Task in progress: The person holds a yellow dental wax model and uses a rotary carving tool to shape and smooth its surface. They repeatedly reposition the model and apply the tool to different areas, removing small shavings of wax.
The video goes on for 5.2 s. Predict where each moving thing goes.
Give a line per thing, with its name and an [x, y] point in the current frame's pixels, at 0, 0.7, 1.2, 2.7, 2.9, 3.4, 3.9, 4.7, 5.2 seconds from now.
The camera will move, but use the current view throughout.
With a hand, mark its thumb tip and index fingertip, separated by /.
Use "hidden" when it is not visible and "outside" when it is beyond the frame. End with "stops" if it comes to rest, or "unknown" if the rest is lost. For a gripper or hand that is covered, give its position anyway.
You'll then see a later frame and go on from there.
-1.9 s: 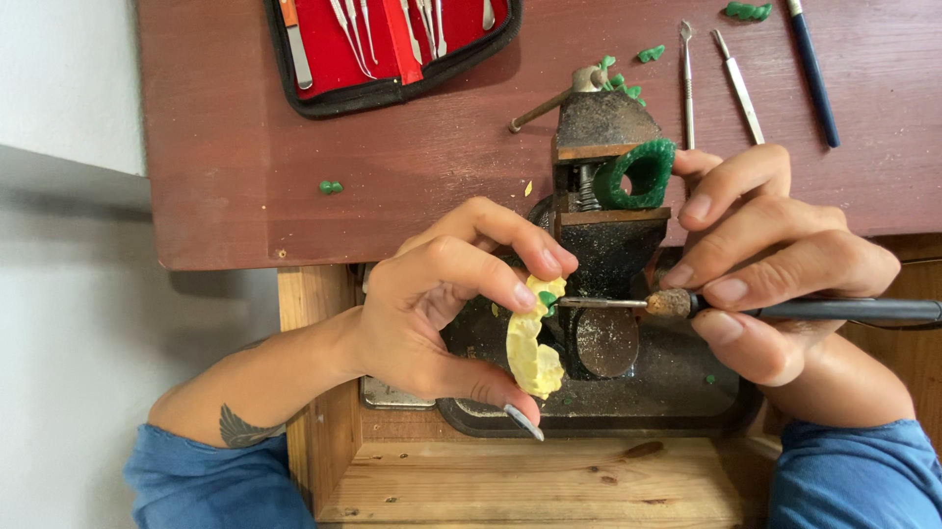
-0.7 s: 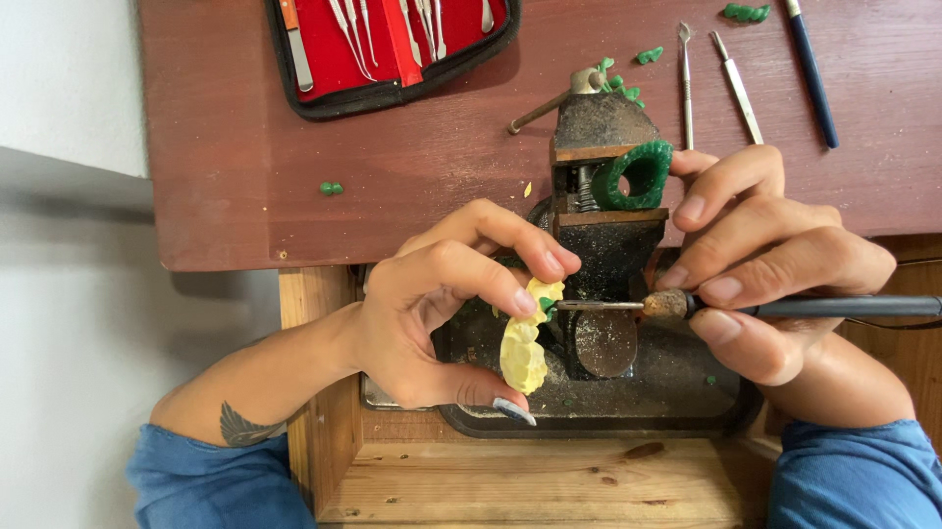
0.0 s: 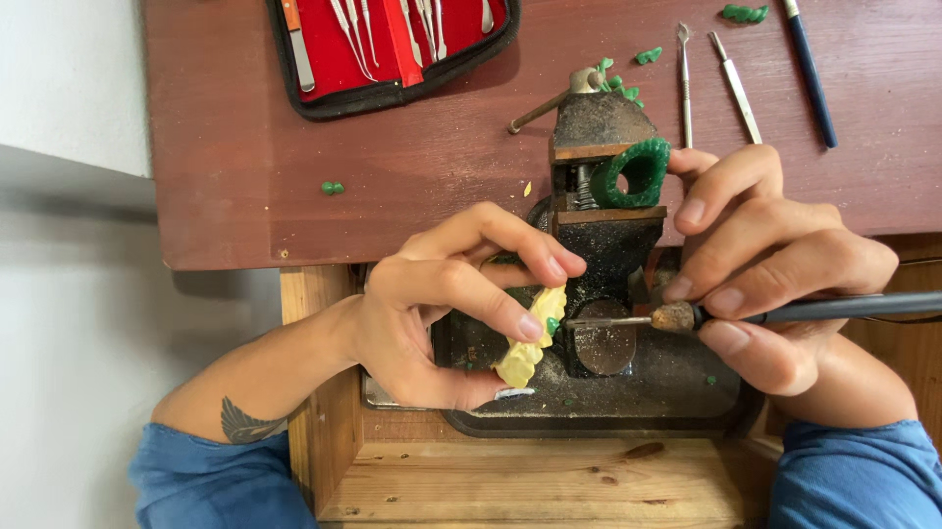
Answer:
black-handled wax carving pen: [768, 313] [761, 315] [771, 307] [762, 310] [764, 310] [765, 307] [768, 294] stops
left hand: [518, 377]/[529, 330] [518, 374]/[528, 337] [513, 379]/[527, 328] [537, 425]/[524, 308] [537, 426]/[524, 311] [534, 426]/[521, 310] [518, 414]/[525, 294] [514, 410]/[526, 289] [510, 406]/[522, 284]
right hand: [717, 322]/[730, 305] [708, 326]/[720, 313] [722, 323]/[738, 302] [713, 311]/[733, 295] [718, 311]/[739, 295] [718, 307]/[738, 295] [729, 302]/[745, 285] [719, 299]/[734, 286] [719, 298]/[735, 282]

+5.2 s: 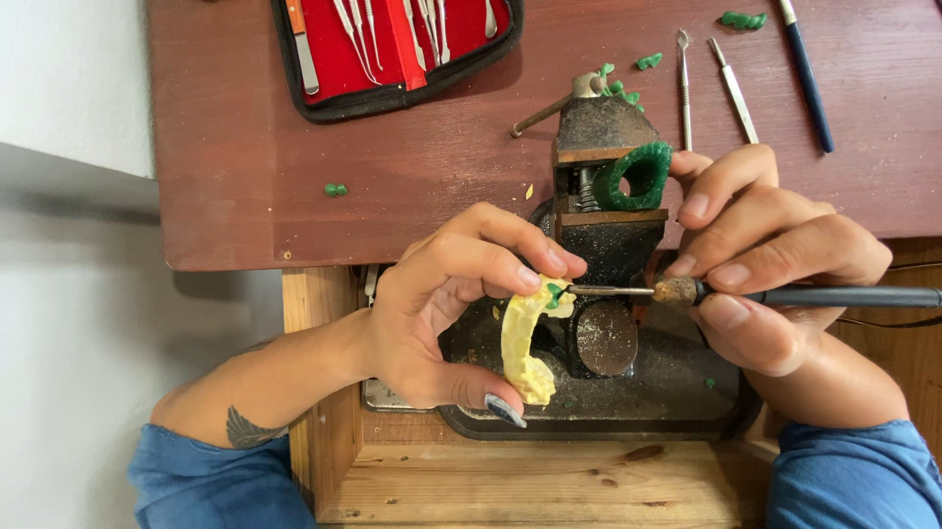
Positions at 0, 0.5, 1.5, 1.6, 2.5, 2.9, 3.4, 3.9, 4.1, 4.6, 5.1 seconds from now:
yellow dental model: [518, 336] [513, 334] [508, 314] [508, 314] [507, 311] stops
black-handled wax carving pen: [767, 295] [767, 293] [769, 278] stops
left hand: [514, 405]/[526, 284] [501, 395]/[527, 275] [467, 338]/[541, 269] [469, 338]/[539, 268] [461, 330]/[541, 271] [462, 327]/[542, 269] [456, 327]/[542, 269] [457, 324]/[541, 271] stops
right hand: [719, 300]/[735, 283] [718, 297]/[735, 286] [723, 285]/[736, 269] stops

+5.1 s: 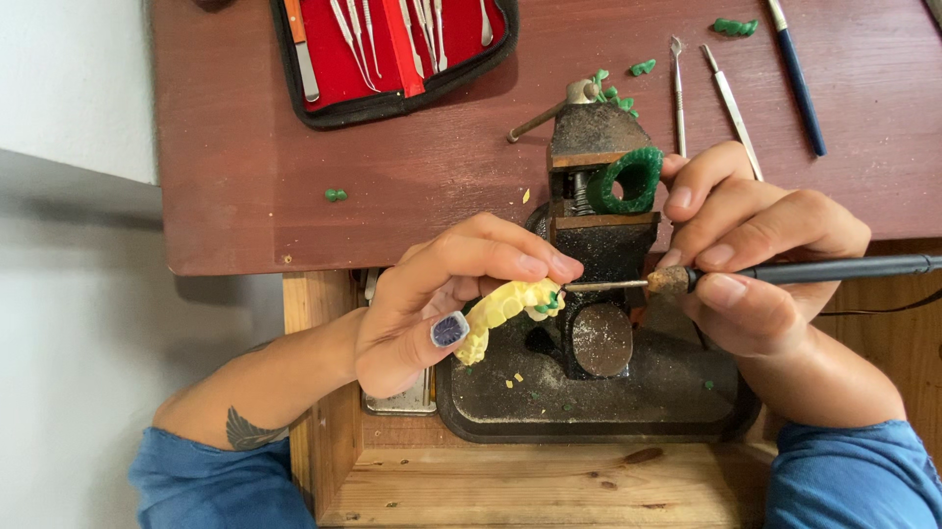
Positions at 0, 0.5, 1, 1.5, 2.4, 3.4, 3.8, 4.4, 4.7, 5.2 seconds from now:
yellow dental model: [499, 307] [500, 307] [500, 308] [500, 309] [505, 308] [520, 339] stops
black-handled wax carving pen: [761, 275] [761, 275] [760, 273] [759, 271] [780, 264] [763, 293] [751, 295] stops
left hand: [446, 319]/[536, 273] [449, 320]/[538, 273] [449, 324]/[533, 272] [449, 326]/[537, 275] [450, 362]/[533, 261] [514, 427]/[515, 290] stops
right hand: [713, 285]/[724, 265] [714, 287]/[720, 267] [712, 283]/[721, 267] [713, 278]/[718, 263] [732, 280]/[737, 256] [724, 297]/[734, 280] [708, 296]/[723, 279] stops

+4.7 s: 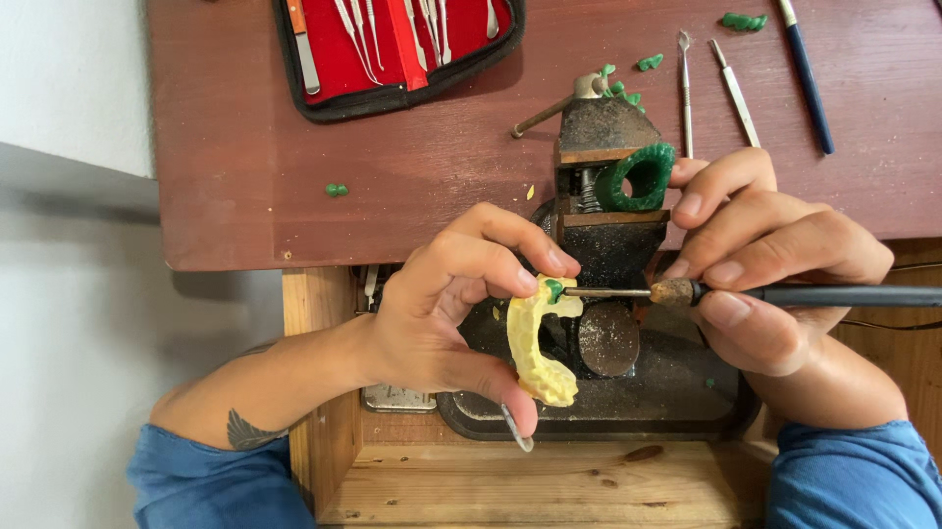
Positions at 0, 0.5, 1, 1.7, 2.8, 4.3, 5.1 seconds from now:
yellow dental model: [525, 338] [524, 338] [530, 340] [530, 339] [528, 341] [510, 281] [509, 280]
left hand: [522, 429]/[520, 290] [518, 430]/[521, 291] [532, 432]/[522, 290] [532, 432]/[522, 290] [526, 427]/[520, 288] [438, 279]/[531, 235] [435, 281]/[530, 236]

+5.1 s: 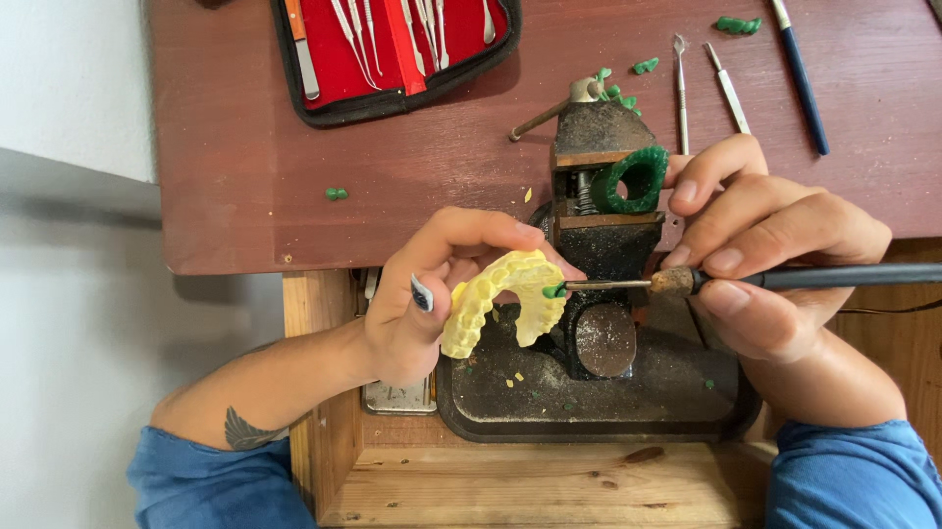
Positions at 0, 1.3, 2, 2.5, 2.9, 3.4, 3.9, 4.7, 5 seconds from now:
yellow dental model: [506, 282] [506, 284] [500, 267] [510, 270] [518, 268] [526, 286] [537, 287] stops
black-handled wax carving pen: [765, 279] [773, 276] [846, 205] [854, 159] [854, 158] [855, 158] [855, 158] [798, 277] [785, 277]
left hand: [433, 283]/[527, 238] [436, 277]/[528, 240] [427, 253]/[516, 228] [405, 328]/[523, 226] [424, 344]/[501, 235] [534, 374]/[528, 234] [535, 376]/[506, 251] [518, 386]/[511, 234] [501, 376]/[501, 221]
right hand: [715, 291]/[729, 271] [724, 288]/[735, 267] [813, 211]/[821, 187] [817, 160]/[824, 144] [817, 159]/[824, 143] [817, 159]/[824, 143] [815, 158]/[823, 142] [760, 296]/[766, 274] [737, 287]/[747, 270]

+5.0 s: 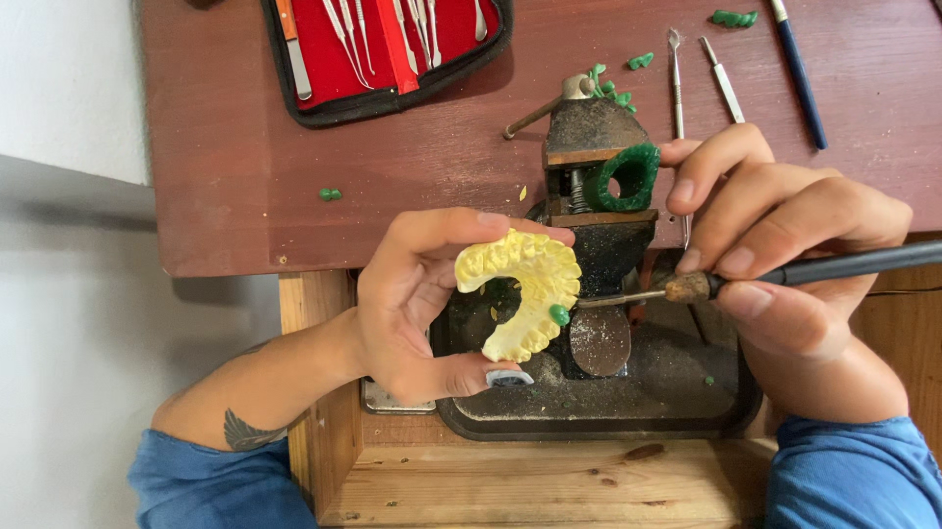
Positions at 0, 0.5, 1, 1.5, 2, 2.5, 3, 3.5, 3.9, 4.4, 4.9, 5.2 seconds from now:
yellow dental model: [533, 285] [533, 286] [532, 286] [533, 284] [532, 283] [532, 285] [533, 285] [534, 295] [536, 296] [540, 304] [540, 310] [531, 290]
black-handled wax carving pen: [777, 275] [761, 284] [762, 281] [767, 277] [773, 277] [768, 278] [773, 283] [769, 293] [767, 295] [777, 287] [843, 175] [837, 161]
left hand: [491, 378]/[489, 221] [487, 377]/[494, 227] [482, 378]/[494, 226] [492, 371]/[494, 226] [487, 374]/[494, 224] [489, 377]/[491, 226] [483, 369]/[498, 231] [512, 393]/[493, 229] [513, 395]/[493, 233] [521, 387]/[519, 251] [521, 382]/[514, 255] [501, 374]/[511, 255]
right hand: [730, 285]/[739, 268] [715, 295]/[728, 279] [717, 293]/[725, 276] [718, 286]/[729, 270] [723, 287]/[735, 270] [721, 289]/[731, 272] [726, 292]/[738, 275] [722, 308]/[736, 290] [720, 312]/[730, 294] [729, 304]/[744, 287] [821, 197]/[828, 167] [816, 177]/[824, 150]

